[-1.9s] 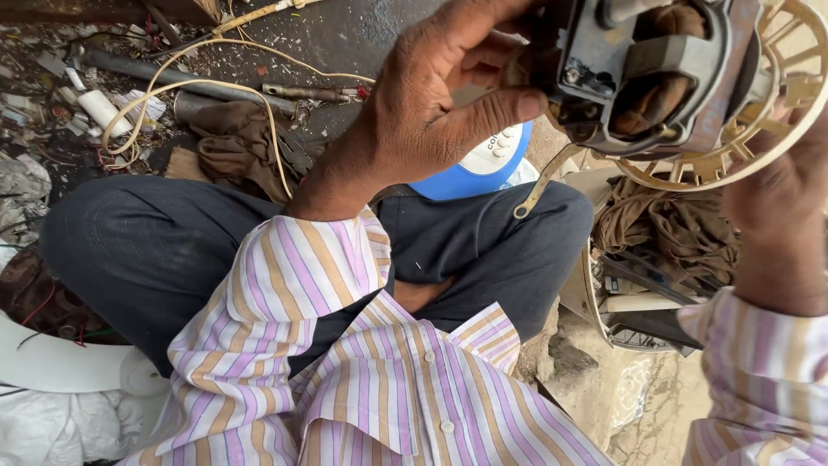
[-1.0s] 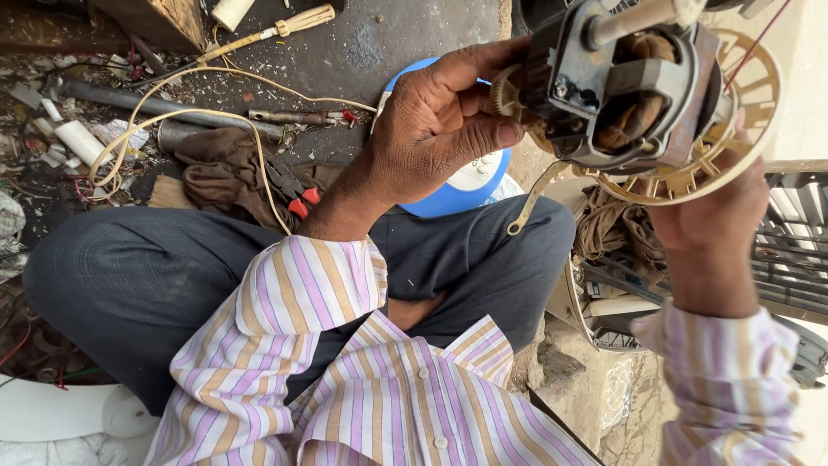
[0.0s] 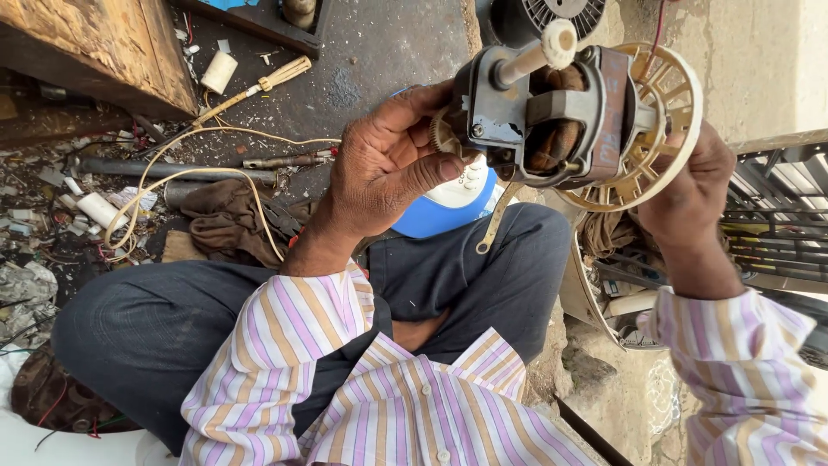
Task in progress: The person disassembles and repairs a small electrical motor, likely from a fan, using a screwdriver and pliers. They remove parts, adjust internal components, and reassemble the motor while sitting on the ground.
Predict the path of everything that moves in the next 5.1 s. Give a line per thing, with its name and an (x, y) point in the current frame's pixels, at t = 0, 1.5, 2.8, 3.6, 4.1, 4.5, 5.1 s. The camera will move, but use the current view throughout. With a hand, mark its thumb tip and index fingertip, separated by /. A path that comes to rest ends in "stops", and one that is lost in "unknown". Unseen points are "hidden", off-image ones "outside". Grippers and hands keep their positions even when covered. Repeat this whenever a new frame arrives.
table fan with exposed motor and blue base: (556, 119) (560, 122) (566, 138) (568, 115) (570, 92) (555, 106) (540, 96)
short rusty metal rod: (285, 162) (285, 162) (285, 162) (324, 141) (266, 83) (489, 121) (399, 38)
left hand: (455, 167)/(458, 96) (459, 176)/(462, 105) (519, 255)/(501, 202) (305, 143)/(299, 135) (267, 117)/(259, 107) (375, 251)/(266, 135) (496, 170)/(507, 84)
right hand: (666, 132)/(643, 134) (677, 118)/(643, 126) (721, 110)/(664, 90) unknown

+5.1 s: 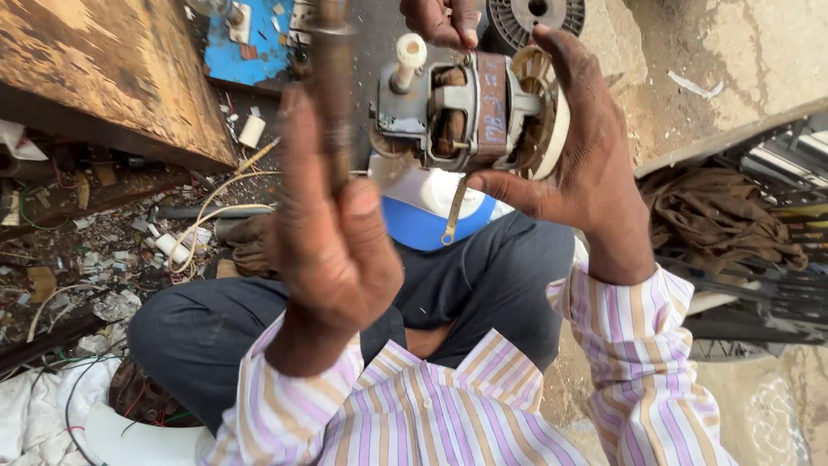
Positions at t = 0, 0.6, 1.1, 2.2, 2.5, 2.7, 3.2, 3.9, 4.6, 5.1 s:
table fan with exposed motor and blue base: (463, 114) (451, 105) (468, 95) (481, 85) (483, 97) (482, 91) (484, 102) (507, 97) (486, 100) (409, 115)
short rusty metal rod: (333, 91) (422, 405) (367, 232) (363, 5) (366, 16) (356, 14) (343, 34) (318, 165) (368, 192) (368, 192)
left hand: (428, 175)/(417, 109) (434, 239)/(414, 195) (376, 256)/(359, 215) (396, 22)/(413, 13) (396, 29)/(409, 32) (389, 39)/(407, 37) (374, 60)/(392, 50) (299, 190)/(288, 178) (66, 438)/(38, 432) (200, 421)/(176, 422)
right hand: (473, 194)/(549, 45) (466, 207)/(554, 43) (513, 201)/(570, 102) (593, 161)/(555, 210) (576, 156)/(576, 184) (603, 143)/(592, 190) (620, 142)/(579, 167) (642, 106)/(611, 135) (586, 110)/(555, 99) unknown

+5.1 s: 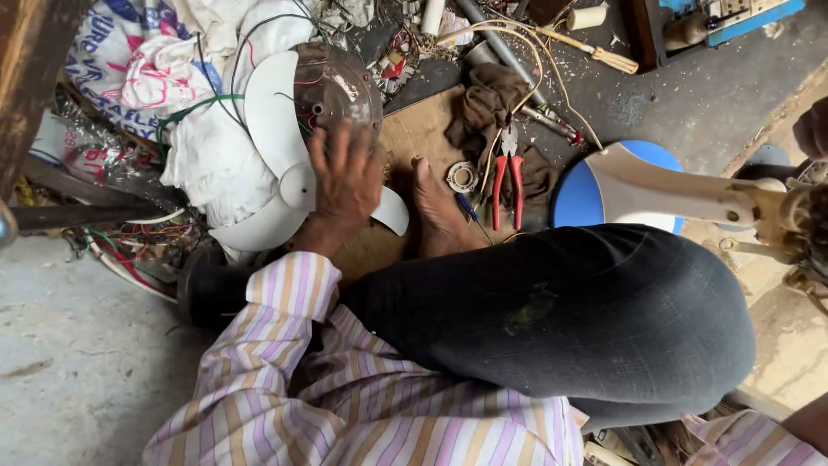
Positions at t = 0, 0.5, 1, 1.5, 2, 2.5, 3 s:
table fan with exposed motor and blue base: (777, 227) (710, 165) (728, 177) (816, 310) outside outside outside
white plastic fan blade: (295, 185) (318, 187) (299, 162) (480, 196) stops
left hand: (381, 158)/(378, 138) (399, 185)/(399, 186) (407, 123)/(408, 109) (470, 198)/(480, 179) (592, 93)/(599, 71) outside outside

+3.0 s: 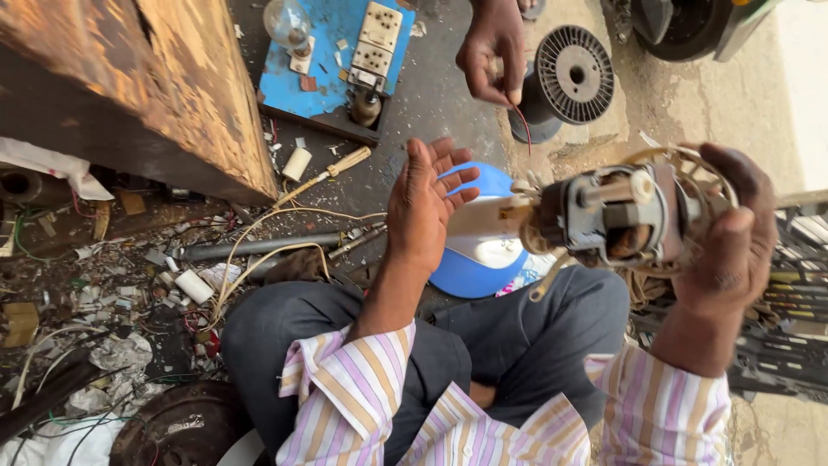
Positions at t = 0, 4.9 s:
left hand: (409, 145)/(449, 140) (396, 349)/(393, 346)

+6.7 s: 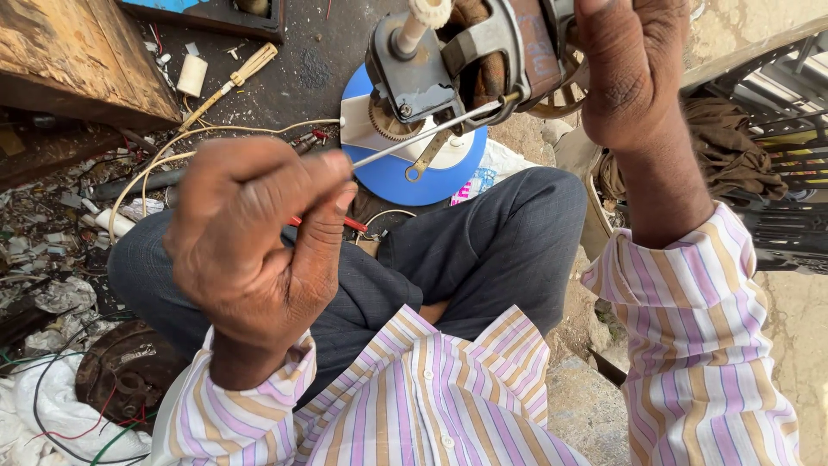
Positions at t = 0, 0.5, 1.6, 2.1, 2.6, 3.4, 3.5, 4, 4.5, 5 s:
table fan with exposed motor and blue base: (476, 62) (488, 63) (499, 102) (500, 91) (490, 93) (474, 84) (471, 58) (477, 71) (478, 60) (479, 62)
blue-handled screwdriver: (369, 160) (377, 171) (390, 167) (380, 167) (388, 163) (359, 176) (367, 144) (385, 147) (403, 138) (426, 132)
left hand: (346, 180)/(332, 168) (328, 174)/(300, 145) (358, 178)/(341, 146) (354, 184)/(335, 133) (353, 172)/(357, 151) (380, 159)/(374, 105) (379, 150)/(393, 134) (377, 158)/(387, 152) (364, 155)/(391, 132) (363, 171)/(368, 149)
right hand: (601, 3)/outside (600, 12)/outside (627, 45)/outside (619, 51)/outside (610, 45)/outside (580, 33)/outside (582, 34)/outside (583, 31)/outside (592, 26)/outside (594, 36)/outside

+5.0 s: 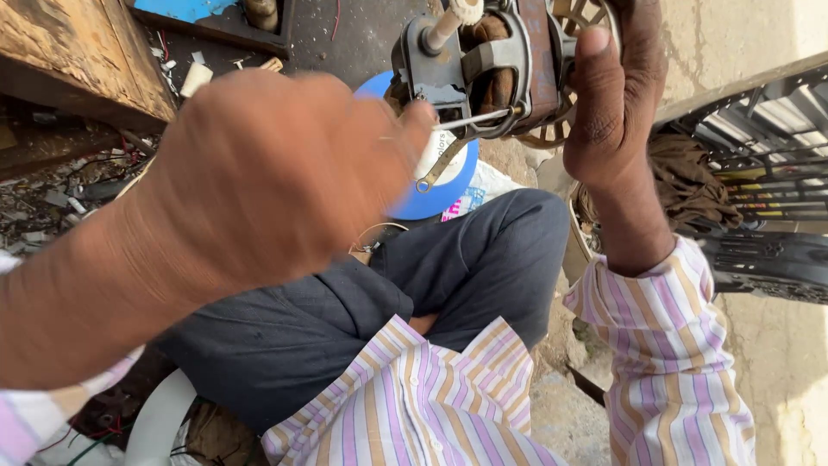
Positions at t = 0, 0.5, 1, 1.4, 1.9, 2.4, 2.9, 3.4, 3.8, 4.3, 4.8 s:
table fan with exposed motor and blue base: (492, 67) (493, 63) (486, 60) (487, 65) (507, 58) (527, 79) (530, 80) (538, 63) (492, 69) (476, 66) (482, 70)
blue-handled screwdriver: (442, 126) (454, 119) (444, 115) (444, 120) (430, 125) (377, 132) (377, 137) (348, 124) (391, 133) (393, 126) (383, 131)
left hand: (379, 159)/(385, 140) (413, 131)/(436, 94) (392, 129)/(401, 102) (377, 152)/(384, 138) (370, 166)/(408, 107) (318, 187)/(334, 137) (349, 155)/(372, 129) (322, 140)/(333, 108) (392, 135)/(408, 118) (408, 138)/(419, 120) (367, 138)/(378, 119)
right hand: (600, 48)/outside (601, 43)/outside (598, 34)/outside (605, 38)/outside (621, 33)/outside (619, 55)/outside (633, 53)/outside (637, 43)/outside (595, 53)/outside (586, 58)/outside (588, 58)/outside

